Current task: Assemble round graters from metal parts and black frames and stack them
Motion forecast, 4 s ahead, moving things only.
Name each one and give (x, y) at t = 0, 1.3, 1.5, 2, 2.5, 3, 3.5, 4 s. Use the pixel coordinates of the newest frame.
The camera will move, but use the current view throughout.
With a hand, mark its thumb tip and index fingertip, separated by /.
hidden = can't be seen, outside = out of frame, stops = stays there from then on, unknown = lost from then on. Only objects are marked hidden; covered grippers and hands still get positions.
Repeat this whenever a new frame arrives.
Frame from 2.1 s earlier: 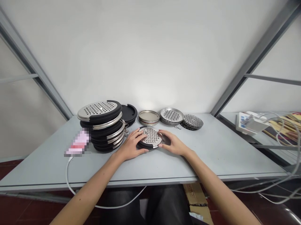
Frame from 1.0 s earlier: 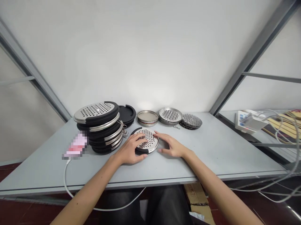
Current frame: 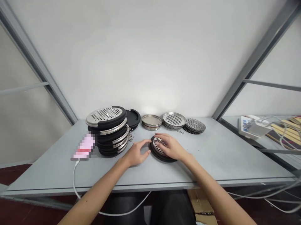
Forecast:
round grater with black frame: (163, 148) (204, 143) (206, 144) (209, 144) stops
shallow round metal tray: (152, 120) (152, 120) (152, 120) (152, 120) (152, 120) (151, 119) (160, 126) (159, 135)
left hand: (149, 150)/(152, 142) (149, 146)/(150, 139) (148, 146)/(150, 141) (148, 147)/(150, 143) (147, 146)/(149, 147) (146, 146)/(149, 147) (144, 143)/(145, 133) (143, 142)/(147, 136)
right hand: (160, 141)/(157, 136) (192, 146)/(186, 136) (194, 146)/(188, 138) (194, 146)/(187, 135) (156, 127)/(154, 120) (155, 121)/(150, 120) (168, 135)/(162, 131) (171, 139)/(165, 139)

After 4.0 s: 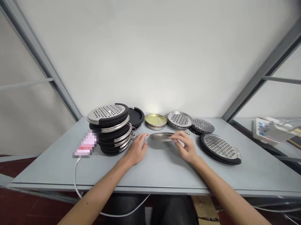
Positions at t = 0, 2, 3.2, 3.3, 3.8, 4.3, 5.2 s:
shallow round metal tray: (162, 136) (158, 142) (160, 150) stops
perforated metal insert disc: (203, 125) (210, 116) (165, 136) (166, 136) (162, 146) (161, 150) (161, 147)
left hand: (146, 143)/(150, 135) (149, 147)/(151, 146) (149, 146)/(151, 140) (150, 147)/(151, 140) (148, 144)/(151, 139) (149, 147)/(151, 140) (149, 146)/(153, 142)
right hand: (175, 140)/(170, 140) (201, 119)/(218, 112) (167, 149)/(166, 127) (168, 149)/(166, 128) (166, 160)/(161, 138) (166, 166)/(161, 142) (163, 161)/(161, 140)

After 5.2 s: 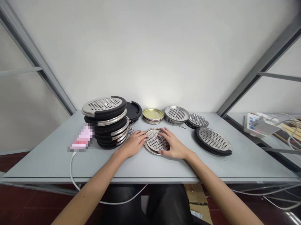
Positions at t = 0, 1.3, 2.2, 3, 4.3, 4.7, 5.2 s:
left hand: (145, 139)/(150, 136) (151, 150)/(149, 135) (151, 153)/(152, 132) (152, 159)/(152, 132) stops
right hand: (159, 153)/(157, 134) (169, 134)/(166, 130) (160, 137)/(155, 133) stops

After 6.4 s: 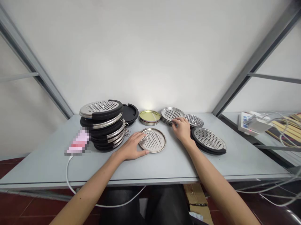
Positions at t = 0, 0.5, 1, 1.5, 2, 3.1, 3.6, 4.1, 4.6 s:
shallow round metal tray: (152, 141) (152, 140) (149, 131) (154, 139) (154, 138) (157, 144) hidden hidden hidden
perforated metal insert disc: (152, 141) (152, 140) (149, 131) (154, 139) (154, 138) hidden hidden hidden hidden
perforated metal grater lid: (173, 114) (173, 115) (174, 116) (172, 113) (164, 115) (152, 130) (154, 135) (154, 137) (154, 139)
left hand: (147, 153)/(147, 135) (147, 152)/(146, 133) (146, 141)/(143, 135) (147, 148)/(145, 138) (143, 141)/(145, 135) (147, 145)/(138, 123) (147, 148)/(142, 127) (148, 150)/(144, 132) (148, 151)/(144, 132)
right hand: (174, 123)/(171, 121) (173, 122)/(170, 121) (176, 119)/(174, 118) (176, 119)/(172, 118) (173, 120)/(172, 119) (163, 126)/(160, 121) (162, 128)/(159, 124) (160, 128)/(158, 127) (159, 130)/(158, 128)

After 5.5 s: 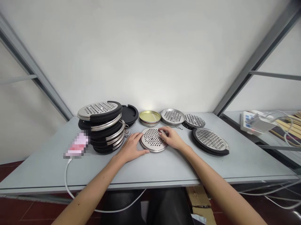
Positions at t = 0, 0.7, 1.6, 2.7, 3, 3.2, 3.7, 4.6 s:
perforated metal grater lid: (154, 139) (154, 135) stops
left hand: (148, 151)/(145, 134) (146, 143)/(144, 132) (142, 137)/(144, 133) (141, 139)/(144, 131) (141, 138)/(145, 132) (143, 140)/(145, 133) stops
right hand: (159, 133)/(157, 131) (163, 128)/(157, 130) (159, 136)/(158, 134) (163, 133)/(159, 128) (162, 134)/(159, 128) (162, 135)/(158, 130) (161, 136)/(158, 130) (158, 141)/(154, 131)

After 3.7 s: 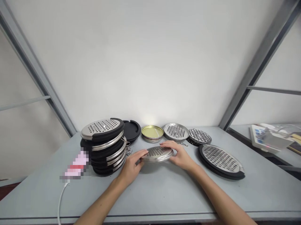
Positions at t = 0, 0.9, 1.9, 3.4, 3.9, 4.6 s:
perforated metal grater lid: (157, 153) (156, 152) (157, 157) (169, 153) stops
round black plastic frame: (130, 129) (130, 129) (130, 129) (155, 136) (168, 164) (151, 151)
left hand: (144, 159)/(148, 152) (144, 160)/(150, 150) (151, 169)/(152, 154) (147, 166)/(149, 157) (146, 162)/(150, 149) (143, 162)/(145, 153)
right hand: (164, 154)/(161, 147) (162, 160)/(156, 148) (159, 166)/(156, 158) (170, 137)/(165, 134) (169, 157)/(167, 153) (165, 168)/(162, 149)

